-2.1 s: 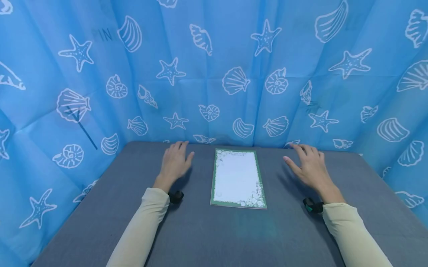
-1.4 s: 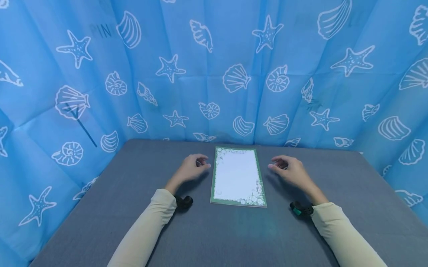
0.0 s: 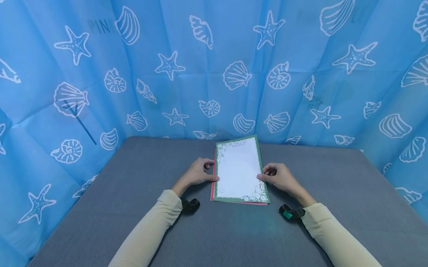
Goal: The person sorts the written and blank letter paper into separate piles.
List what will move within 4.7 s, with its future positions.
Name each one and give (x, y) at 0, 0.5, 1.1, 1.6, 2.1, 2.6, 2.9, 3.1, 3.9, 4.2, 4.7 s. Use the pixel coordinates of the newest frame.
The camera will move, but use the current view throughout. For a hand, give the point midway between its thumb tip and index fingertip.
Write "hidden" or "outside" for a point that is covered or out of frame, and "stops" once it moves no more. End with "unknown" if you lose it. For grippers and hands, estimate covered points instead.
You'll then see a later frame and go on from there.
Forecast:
green-bordered letter paper: (239, 170) (237, 163) (228, 154) (202, 154) (189, 166) (184, 169) stops
left hand: (221, 171) (219, 163) (208, 150) (185, 148) (174, 156) (169, 160) (168, 162) (168, 164) (167, 164) (179, 157) (208, 160)
right hand: (265, 177) (264, 171) (254, 163) (229, 158) (214, 172) (208, 172) (208, 174) (208, 175) (210, 171) (220, 165) (250, 157)

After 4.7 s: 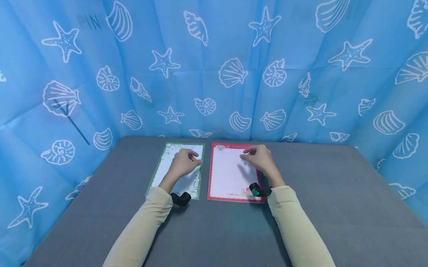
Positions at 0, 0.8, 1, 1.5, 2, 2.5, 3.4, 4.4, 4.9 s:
blank red-bordered letter paper: (235, 171) (235, 171) (235, 171) (235, 171) (235, 170) (236, 168) (235, 162) (244, 163) (265, 165)
left hand: (204, 159) (217, 169) (217, 170) (217, 170) (218, 170) (218, 170) (217, 159) (224, 158) (246, 159)
right hand: (247, 155) (260, 165) (260, 166) (260, 167) (261, 166) (261, 164) (260, 157) (270, 156) (291, 157)

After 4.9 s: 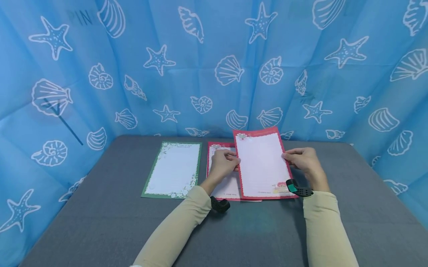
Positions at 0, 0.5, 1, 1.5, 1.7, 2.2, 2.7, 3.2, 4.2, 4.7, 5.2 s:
blank red-bordered letter paper: (262, 163) (277, 168) (283, 171) (286, 172) stops
left hand: (243, 158) (257, 163) (263, 167) (266, 169) (267, 169) (268, 170) (269, 169) (261, 161) (216, 155) (213, 155) (214, 160)
right hand: (288, 155) (301, 157) (310, 161) (315, 163) (317, 164) (318, 168) (319, 167) (307, 159) (266, 154) (259, 158) (258, 163)

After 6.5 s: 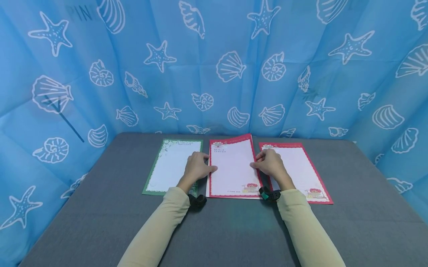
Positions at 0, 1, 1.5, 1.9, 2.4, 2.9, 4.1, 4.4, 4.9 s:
red-bordered letter paper with writing: (233, 167) (233, 163) (232, 159) (232, 156) (225, 152) (207, 154) (177, 166) stops
left hand: (217, 162) (217, 163) (215, 157) (213, 151) (206, 145) (189, 144) (160, 155) (161, 160) (162, 159)
right hand: (259, 163) (259, 161) (258, 158) (258, 154) (253, 149) (235, 148) (202, 162) (202, 163) (206, 162)

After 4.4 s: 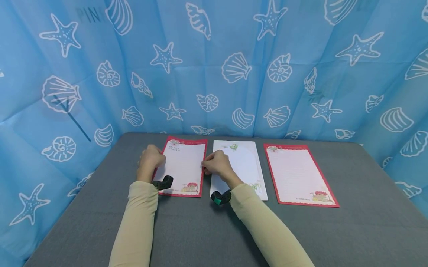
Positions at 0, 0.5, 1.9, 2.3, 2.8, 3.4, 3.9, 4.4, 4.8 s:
left hand: (165, 160) (167, 159) (209, 158) (215, 161) (218, 164) stops
right hand: (206, 164) (210, 163) (256, 155) (263, 155) (264, 162) stops

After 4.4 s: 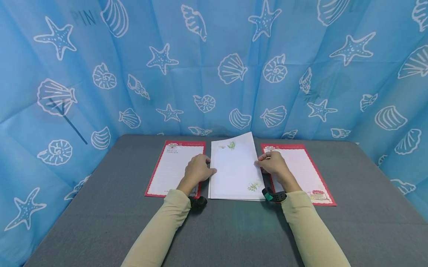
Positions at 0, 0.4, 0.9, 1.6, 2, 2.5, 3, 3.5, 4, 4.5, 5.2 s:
white letter paper with small floral motifs: (235, 167) (234, 165) (236, 162) (254, 156) (272, 158) (287, 163) (292, 169) stops
left hand: (217, 166) (216, 165) (216, 157) (233, 150) (252, 152) (268, 157) (273, 164) (274, 164) (256, 156) (229, 154) (219, 164)
right hand: (261, 162) (260, 161) (262, 159) (281, 151) (300, 151) (317, 156) (320, 162) (324, 166) (303, 157) (271, 158) (262, 163)

